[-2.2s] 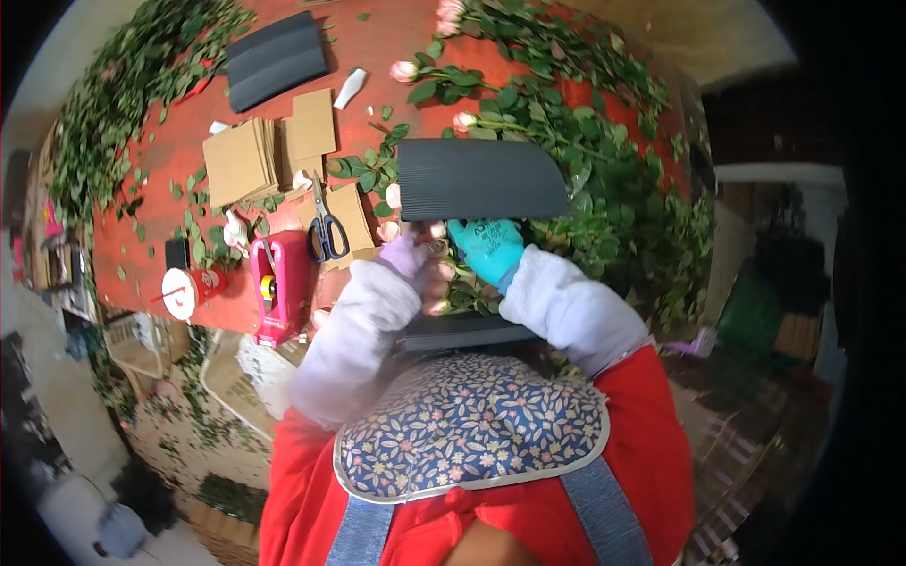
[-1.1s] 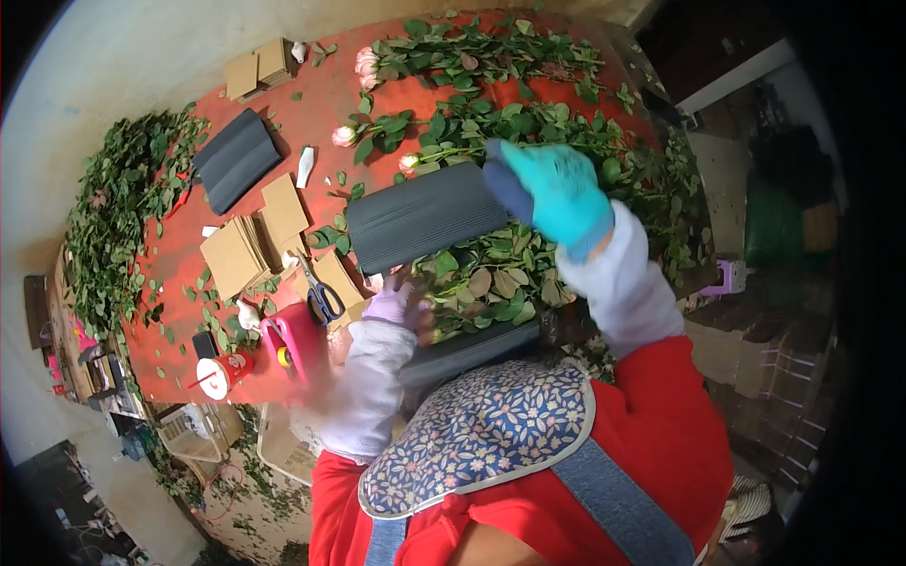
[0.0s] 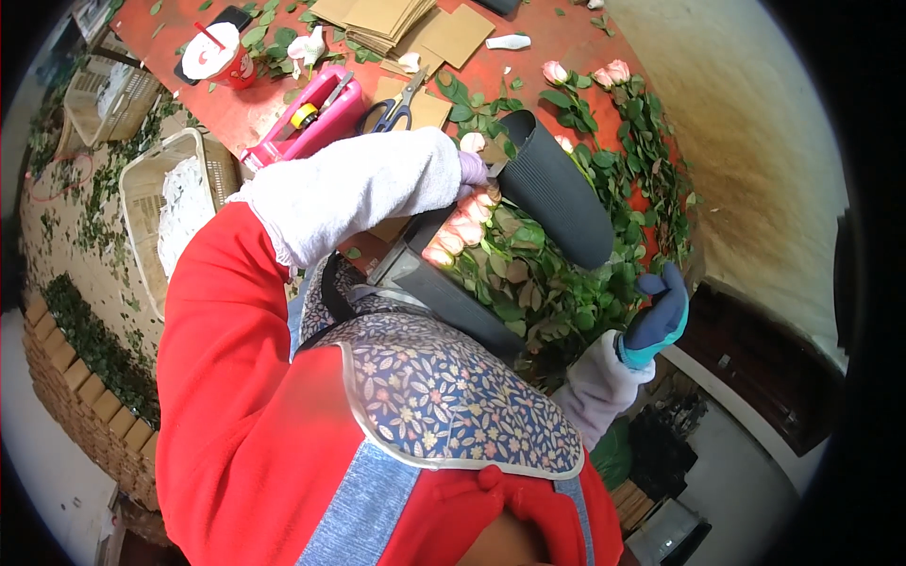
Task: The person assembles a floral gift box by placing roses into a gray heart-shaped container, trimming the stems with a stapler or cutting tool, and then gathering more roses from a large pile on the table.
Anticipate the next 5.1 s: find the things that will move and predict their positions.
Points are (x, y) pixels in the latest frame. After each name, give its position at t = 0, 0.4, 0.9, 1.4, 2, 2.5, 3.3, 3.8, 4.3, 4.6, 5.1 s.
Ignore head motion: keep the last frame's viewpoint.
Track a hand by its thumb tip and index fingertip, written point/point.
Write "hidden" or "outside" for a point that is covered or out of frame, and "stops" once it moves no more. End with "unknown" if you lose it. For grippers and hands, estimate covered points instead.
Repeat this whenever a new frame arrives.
dark gray corrugated wrapping sheet: (549, 195) (549, 195) (501, 264) (480, 224) (470, 232) (518, 237) (512, 243) (485, 238) (477, 232) (483, 237) (512, 258)
brown cardboard piece: hidden hidden hidden (400, 193) (391, 185) (473, 234) (465, 228) (461, 222) (460, 220) (463, 220) (476, 232)
left hand: (470, 222)/(469, 209) (472, 236)/(471, 222) (482, 209)/(485, 209) (411, 167)/(417, 150) (375, 191)/(373, 152) (466, 218)/(453, 208) (435, 267)/(437, 264) (433, 242)/(440, 231) (428, 225)/(442, 191) (433, 240)/(466, 188) (426, 238)/(465, 200)
right hand: (669, 286)/(664, 264) (629, 222)/(615, 214) (613, 252)/(585, 227) (463, 252)/(472, 220) (457, 256)/(471, 221) (484, 277)/(492, 257) (456, 263)/(479, 219) (452, 257)/(469, 214) (454, 250)/(465, 211) (460, 247)/(469, 223) (459, 310)/(461, 268)

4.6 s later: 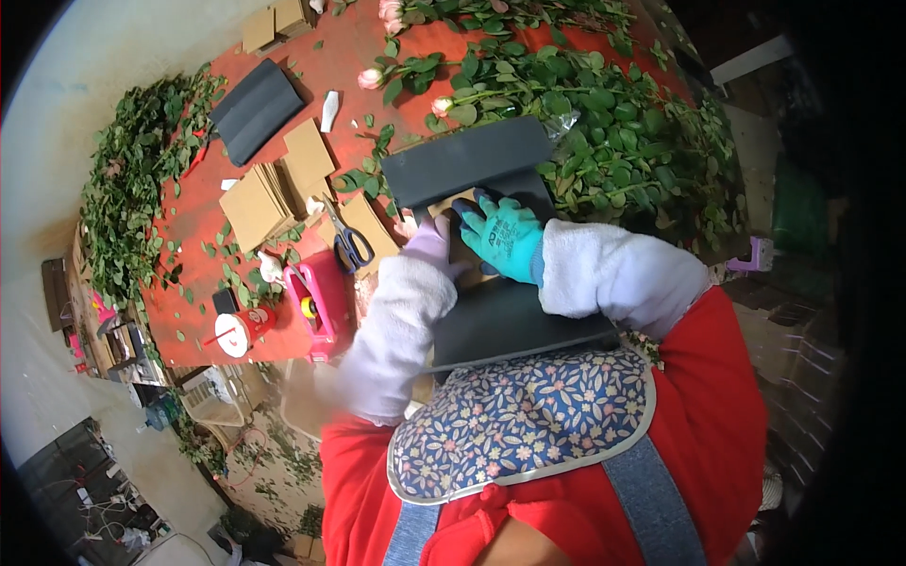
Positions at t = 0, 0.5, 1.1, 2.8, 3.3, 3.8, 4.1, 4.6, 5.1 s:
dark gray corrugated wrapping sheet: (488, 226) (510, 222) (494, 212) (496, 204) stops
pink rose: (442, 106) (442, 106) (442, 106) (456, 276) (647, 34) (469, 284) (475, 282) hidden hidden
left hand: (466, 269)/(442, 214) (458, 275)/(448, 223) (409, 268)/(403, 246) (453, 249)/(460, 226) (456, 243)/(467, 221) (463, 259)/(461, 224) (477, 284)/(460, 228) (471, 289)/(456, 221) (467, 292)/(436, 225)
right hand: (483, 253)/(471, 230) (525, 296)/(490, 272) (505, 273)/(481, 241) (574, 196)/(548, 181) (733, 96)/(706, 58) (548, 262)/(537, 258) (542, 262)/(538, 260) (498, 268)/(501, 248) (497, 270)/(499, 250)

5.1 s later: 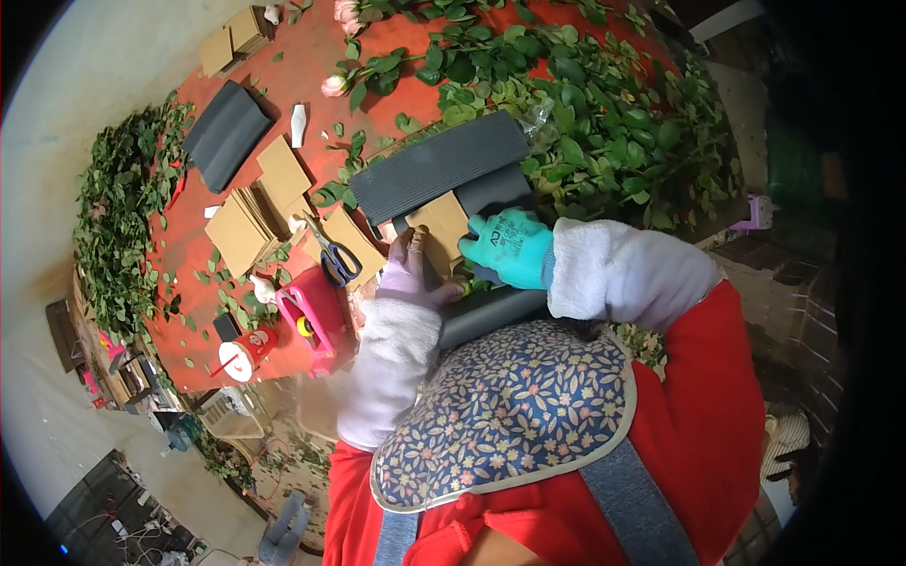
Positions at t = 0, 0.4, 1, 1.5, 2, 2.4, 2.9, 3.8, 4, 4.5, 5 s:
brown cardboard piece: (442, 229) (441, 228) (424, 237) (427, 244) (428, 228) stops
pink rose: (334, 86) (334, 86) (334, 86) (334, 86) (334, 86) (334, 86) (345, 89) (447, 253) (448, 262) stops
left hand: (456, 293)/(417, 229) (459, 290)/(418, 227) (470, 281)/(421, 228) (432, 255)/(422, 220) (472, 287)/(467, 270) (466, 282)/(456, 262) (474, 277)/(460, 255) (464, 290)/(431, 265) (469, 287)/(435, 256) (457, 273)/(457, 256) (456, 270)/(454, 247)
right hand: (483, 268)/(483, 247) (483, 271)/(477, 246) (486, 263)/(469, 240) (497, 254)/(470, 232) (492, 266)/(465, 241) (465, 226)/(456, 208) (369, 84)/(371, 81) (490, 248)/(478, 236) (483, 254)/(471, 243) (488, 275)/(476, 253) (486, 284)/(486, 264)

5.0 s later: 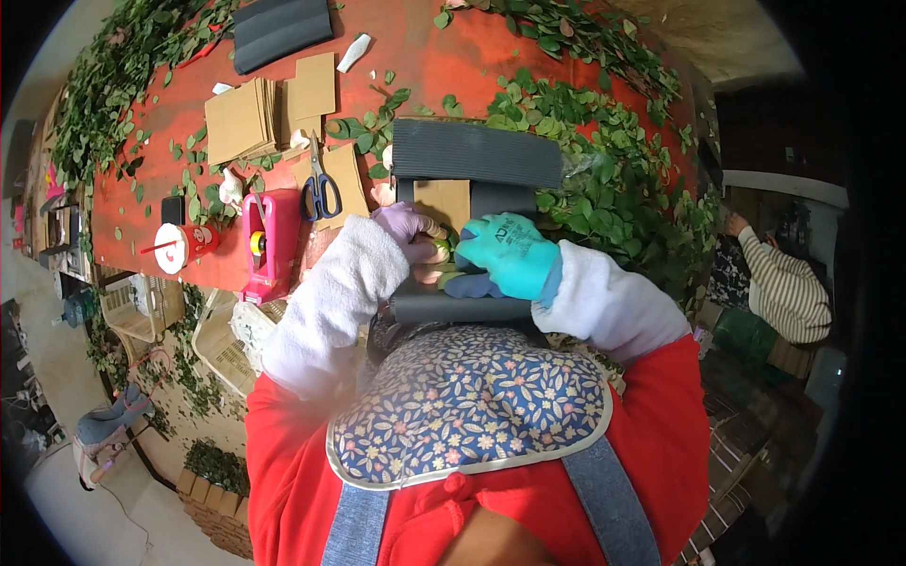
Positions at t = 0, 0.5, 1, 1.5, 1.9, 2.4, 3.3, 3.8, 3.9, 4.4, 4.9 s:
pink rose: hidden hidden hidden outside (450, 7) (431, 105) (391, 132) (436, 238) (437, 236) (442, 227) (442, 240)
pink rose: hidden hidden hidden hidden outside (430, 50) stops
pink rose: hidden hidden hidden hidden outside (435, 97) stops
pink rose: hidden hidden hidden hidden outside (432, 75) stops
left hand: (434, 255)/(441, 235) (437, 256)/(443, 235) (436, 252)/(442, 236) (431, 263)/(442, 245) (432, 279)/(439, 264) (441, 262)/(439, 262) (439, 265)/(451, 245) (436, 260)/(442, 229) (441, 256)/(444, 223) (443, 250)/(444, 234) (431, 262)/(434, 228)
right hand: (460, 281)/(466, 263) (475, 278)/(471, 261) (485, 284)/(479, 272) (528, 69)/(518, 53) (541, 45)/(542, 37) (534, 64)/(529, 58) (606, 76)/(592, 56) (554, 237)/(545, 224) (556, 238)/(546, 224) (479, 239)/(465, 215) (478, 250)/(464, 226)

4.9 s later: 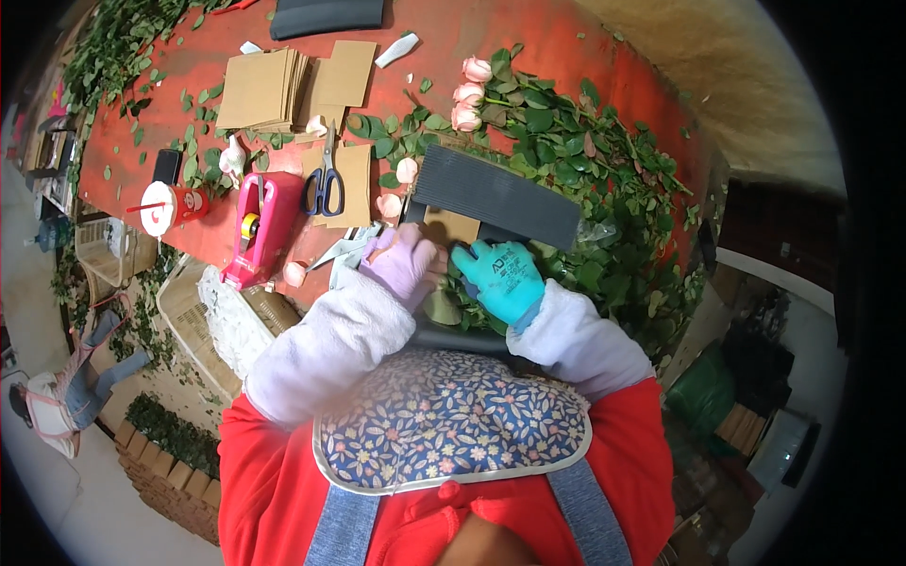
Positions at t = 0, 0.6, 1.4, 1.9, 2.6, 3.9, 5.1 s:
pink rose: (477, 69) (477, 69) (670, 17) (430, 227) (433, 240) hidden hidden
pink rose: (466, 119) (466, 119) (466, 119) (466, 119) (466, 119) hidden (440, 214)
left hand: (424, 284)/(436, 253) (428, 288)/(443, 273) (439, 283)/(444, 277) (430, 279)/(438, 270) (425, 285)/(447, 266) (437, 272)/(450, 243) (429, 277)/(446, 239)
right hand: (470, 281)/(463, 254) (519, 200)/(508, 177) (690, 44)/(664, 28) (485, 252)/(466, 220) (487, 262)/(463, 234) (800, 158)/(781, 123) (474, 258)/(470, 222)

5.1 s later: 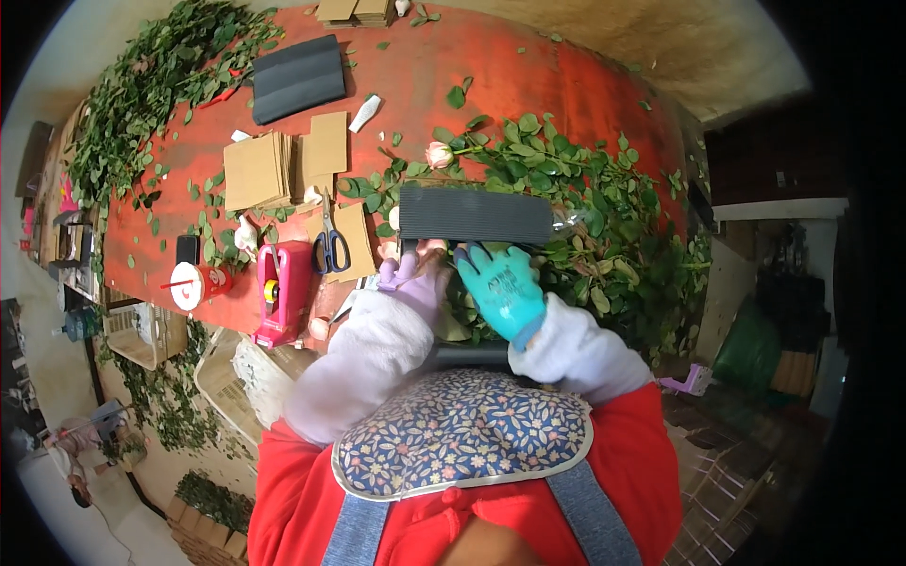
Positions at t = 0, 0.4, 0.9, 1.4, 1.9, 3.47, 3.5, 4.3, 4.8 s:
dark gray corrugated wrapping sheet: (474, 221) (474, 221) (474, 221) (474, 221) (474, 221) (474, 221) (474, 221) (469, 270) (467, 260)
left hand: (435, 307)/(443, 270) (429, 317)/(446, 266) (360, 327)/(362, 303) (451, 283)/(462, 278) (424, 277)/(449, 256) (424, 262)/(444, 229) (422, 258)/(441, 226) (417, 295)/(431, 273) (445, 311)/(461, 284)
right hand: (473, 281)/(460, 250) (473, 280)/(462, 250) (507, 272)/(489, 237) (499, 274)/(477, 235) (478, 285)/(473, 270) (506, 400)/(513, 362) (505, 390)/(508, 356) (533, 236)/(526, 220) (466, 275)/(455, 248)

